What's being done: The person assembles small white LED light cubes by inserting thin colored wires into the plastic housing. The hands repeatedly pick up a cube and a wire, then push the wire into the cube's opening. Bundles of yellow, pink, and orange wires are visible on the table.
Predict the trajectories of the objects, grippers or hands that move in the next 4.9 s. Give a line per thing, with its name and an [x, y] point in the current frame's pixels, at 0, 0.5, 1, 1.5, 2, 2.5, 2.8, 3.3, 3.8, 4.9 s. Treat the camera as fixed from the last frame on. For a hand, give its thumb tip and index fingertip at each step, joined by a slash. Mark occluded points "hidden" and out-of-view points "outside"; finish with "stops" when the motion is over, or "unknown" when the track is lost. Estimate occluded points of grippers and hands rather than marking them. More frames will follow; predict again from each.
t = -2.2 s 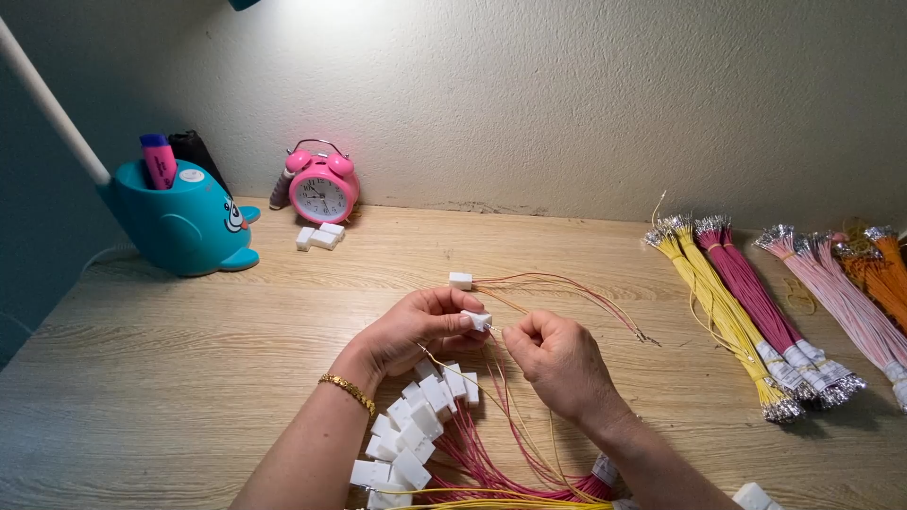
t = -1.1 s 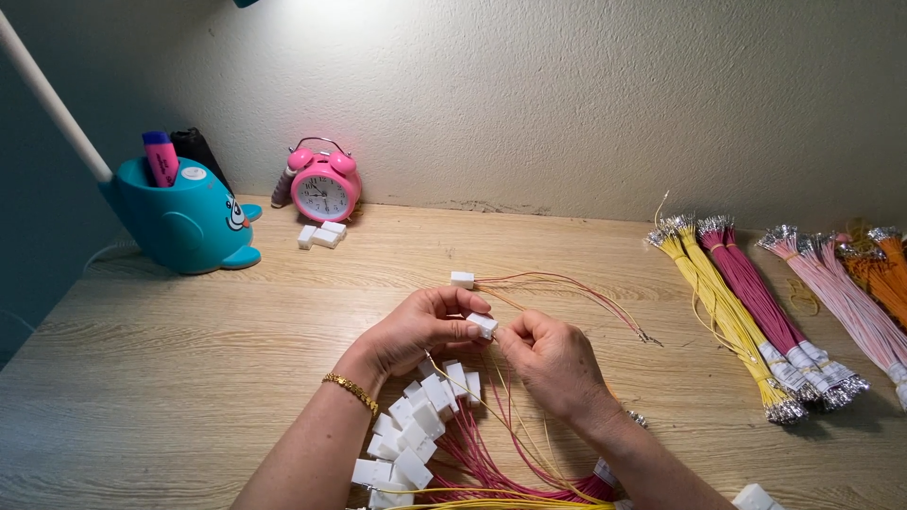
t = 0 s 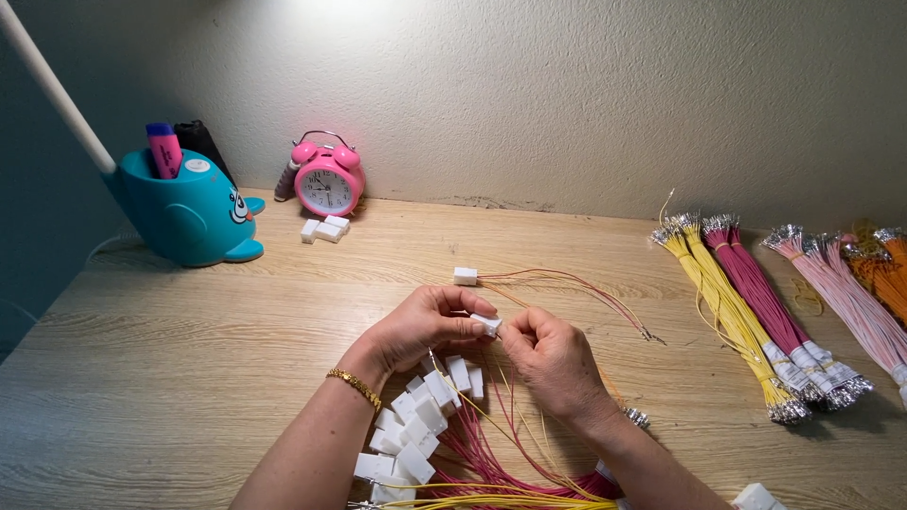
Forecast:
white plastic cube housing: [486, 324] [486, 326] [486, 325] [484, 326] [487, 325] [487, 320] [490, 316] [475, 349] [470, 343] [475, 331]
thin yellow wire: [506, 358] [506, 359] [505, 359] [505, 361] [508, 360] [504, 342] [521, 347] hidden hidden hidden
thin yellow wire: [476, 407] [476, 407] [476, 407] [476, 407] [476, 407] [476, 407] [420, 407] [474, 432] [505, 497] [529, 428]
left hand: [486, 331]/[491, 313] [486, 334]/[491, 314] [484, 331]/[491, 314] [484, 335]/[490, 314] [486, 333]/[491, 314] [485, 325]/[491, 311] [488, 321]/[496, 305] [434, 300]/[445, 289] [466, 352]/[466, 351] [460, 322]/[465, 349]
right hand: [504, 331]/[510, 349] [505, 334]/[509, 349] [503, 332]/[504, 345] [497, 334]/[495, 343] [498, 335]/[498, 344] [466, 412]/[482, 383] [453, 407]/[458, 388] [495, 385]/[484, 395] [480, 367]/[476, 359] [500, 370]/[493, 385]

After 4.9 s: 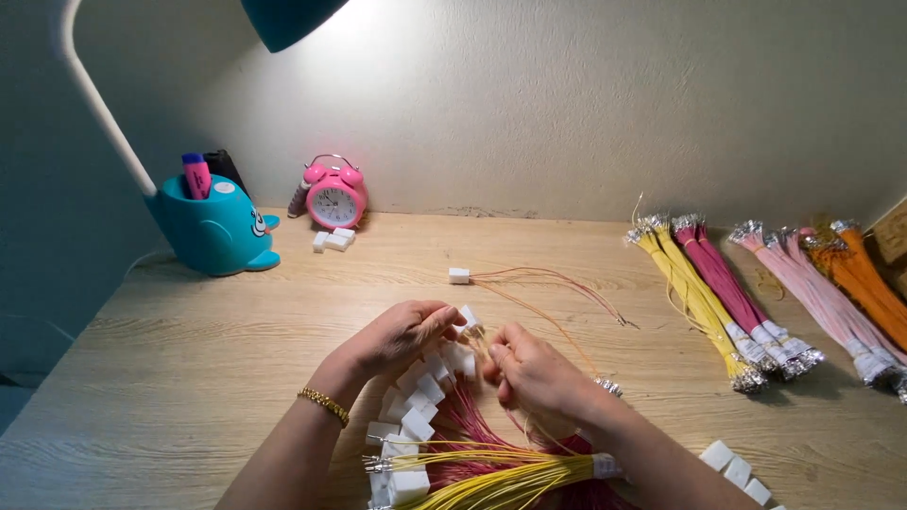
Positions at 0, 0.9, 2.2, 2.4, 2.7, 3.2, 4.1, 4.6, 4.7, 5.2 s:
white plastic cube housing: [469, 317] hidden [479, 288] stops
white plastic cube housing: [466, 363] [448, 356] [456, 321] [456, 323] [457, 323] [457, 324] [463, 326] stops
thin yellow wire: [489, 357] [496, 279] [482, 330] [485, 329] [487, 329] [490, 322] [485, 330] stops
left hand: [455, 310]/[463, 334] [432, 366]/[455, 342] [456, 330]/[460, 323] [456, 331]/[461, 323] [455, 332]/[461, 322] [457, 333]/[461, 323] [461, 338]/[463, 323] stops
right hand: [491, 348]/[487, 362] [488, 281]/[490, 286] [488, 337]/[506, 347] [492, 336]/[509, 347] [494, 339]/[509, 349] [497, 335]/[510, 345] [487, 333]/[490, 343] [485, 337]/[482, 339] stops

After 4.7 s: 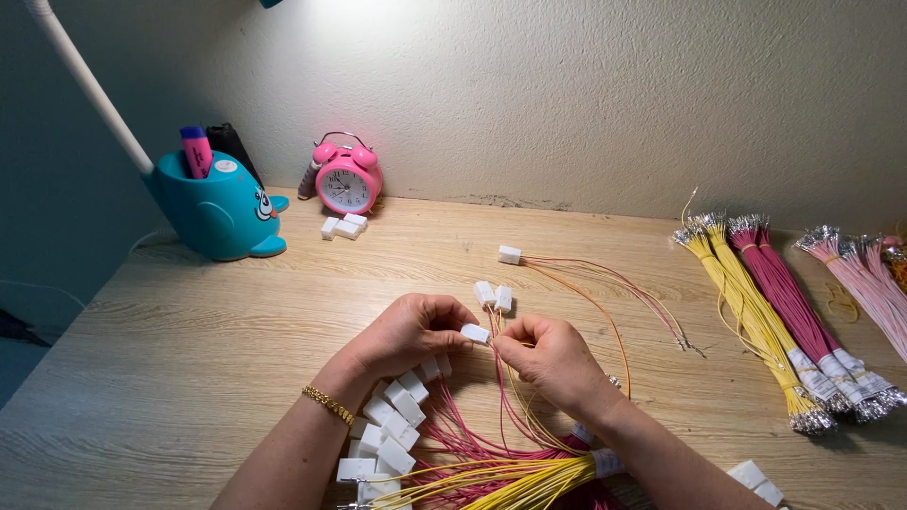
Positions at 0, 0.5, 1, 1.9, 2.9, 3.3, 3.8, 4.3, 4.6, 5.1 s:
white plastic cube housing: hidden hidden hidden hidden hidden hidden [442, 359] [442, 359] [451, 352] [459, 339]
left hand: [473, 347]/[474, 331] [474, 348]/[474, 334] [472, 351]/[476, 333] [464, 347]/[473, 337] [471, 347]/[476, 330] [471, 346]/[475, 330] [455, 328]/[464, 320] [415, 344]/[463, 335] [460, 329]/[467, 341] [459, 346]/[468, 333]
right hand: [499, 348]/[498, 349] [494, 346]/[498, 352] [500, 342]/[499, 350] [498, 344]/[497, 354] [501, 348]/[500, 357] [501, 338]/[499, 351] [478, 350]/[468, 346] [447, 384]/[466, 397] [461, 371]/[482, 391] [465, 387]/[468, 392]

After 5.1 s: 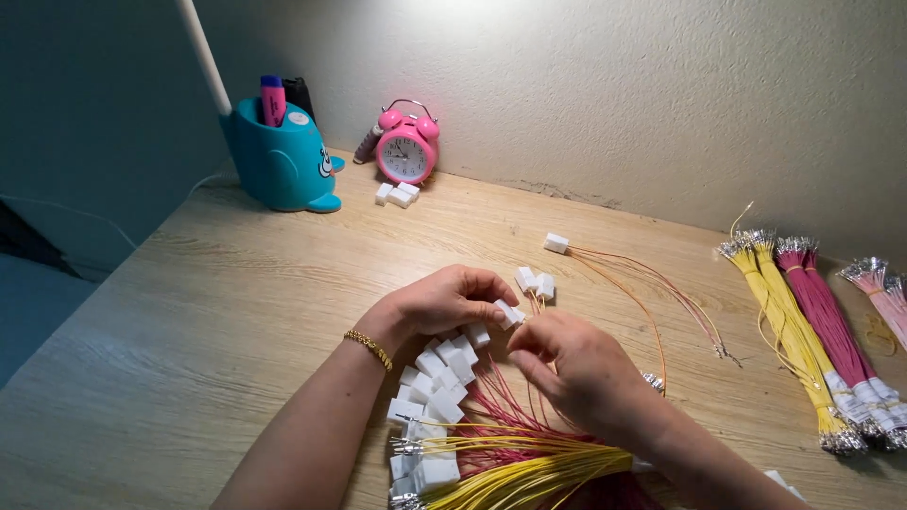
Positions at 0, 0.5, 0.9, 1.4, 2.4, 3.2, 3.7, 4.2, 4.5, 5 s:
thin yellow wire: [475, 426] [450, 415] [526, 330] [546, 331] [551, 372] [547, 392] stops
right hand: [515, 357]/[517, 362] [456, 420]/[463, 410] [527, 336]/[541, 355] [552, 340]/[565, 352] [531, 320]/[537, 335] [529, 326]/[532, 339] stops

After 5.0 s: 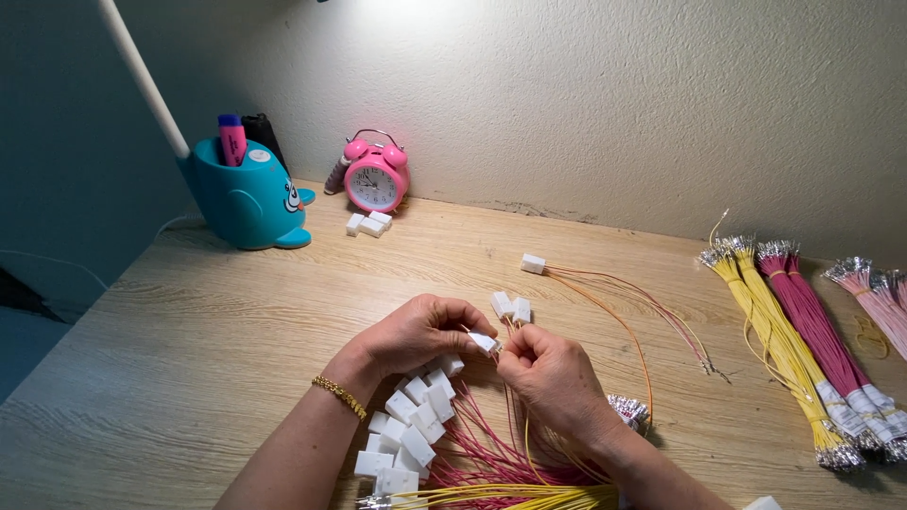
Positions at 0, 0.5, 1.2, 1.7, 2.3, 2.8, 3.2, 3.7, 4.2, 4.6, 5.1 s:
right hand: [505, 363]/[513, 374] [505, 363]/[508, 374] [505, 363]/[508, 373] [507, 362]/[506, 372] [513, 362]/[519, 372] [512, 364]/[519, 371] [511, 356]/[519, 372] [501, 354]/[507, 369] [502, 353]/[509, 369] [498, 349]/[499, 360] [505, 347]/[506, 359]

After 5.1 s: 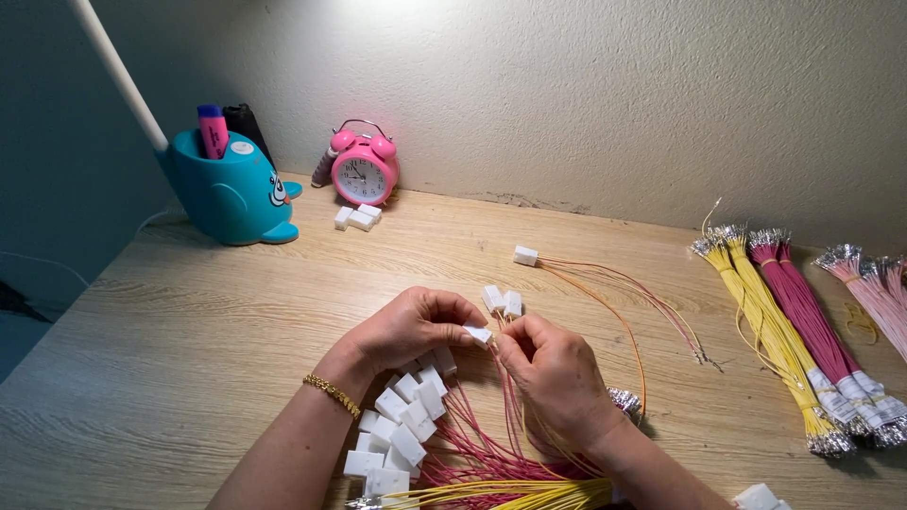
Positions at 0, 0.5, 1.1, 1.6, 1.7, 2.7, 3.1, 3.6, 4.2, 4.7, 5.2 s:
white plastic cube housing: [479, 334] [498, 330] [498, 330] [494, 334] [491, 336] [489, 337] [489, 338] [490, 337] stops
white plastic cube housing: [445, 360] [445, 360] [473, 332] stops
thin yellow wire: hidden hidden hidden hidden hidden hidden [405, 488] [431, 449] [514, 345] stops
left hand: [477, 340]/[483, 331] [466, 322]/[487, 308] [463, 322]/[487, 317] [468, 332]/[480, 322] [467, 333]/[478, 320] [468, 337]/[481, 326] stops
right hand: [497, 339]/[499, 351] [464, 382]/[486, 389] [492, 364]/[500, 379] [499, 356]/[508, 368] [494, 362]/[500, 368] [456, 404]/[454, 401] [417, 486]/[428, 485] [442, 444]/[444, 454] [526, 350]/[531, 363] [523, 357]/[534, 365] [521, 356]/[528, 364]

